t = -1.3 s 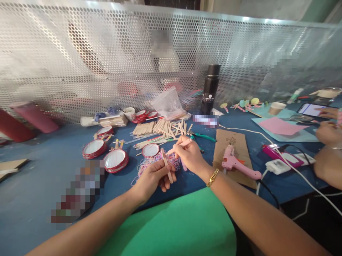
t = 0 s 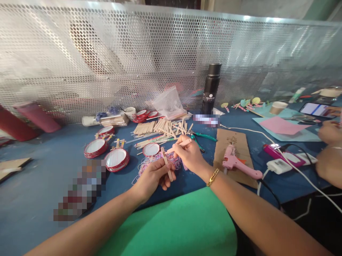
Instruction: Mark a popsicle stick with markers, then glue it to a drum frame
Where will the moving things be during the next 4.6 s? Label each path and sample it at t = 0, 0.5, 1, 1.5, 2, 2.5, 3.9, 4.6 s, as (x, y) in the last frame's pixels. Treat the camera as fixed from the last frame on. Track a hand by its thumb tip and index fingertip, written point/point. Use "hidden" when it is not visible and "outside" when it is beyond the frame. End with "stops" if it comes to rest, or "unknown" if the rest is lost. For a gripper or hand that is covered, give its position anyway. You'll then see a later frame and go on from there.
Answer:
right hand: (173, 145)/(178, 151) (173, 144)/(178, 151) (174, 143)/(179, 150) (172, 144)/(176, 152) (176, 142)/(179, 149) (174, 144)/(178, 150) (173, 144)/(178, 151) (178, 136)/(175, 141)

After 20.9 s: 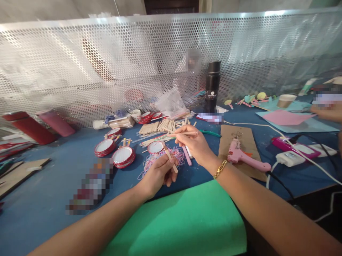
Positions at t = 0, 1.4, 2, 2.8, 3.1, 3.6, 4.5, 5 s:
right hand: (176, 135)/(177, 136) (174, 139)/(178, 145) (173, 140)/(178, 145) (174, 138)/(178, 144) (175, 138)/(178, 143) (174, 140)/(178, 144) (173, 136)/(172, 141) (174, 136)/(174, 140)

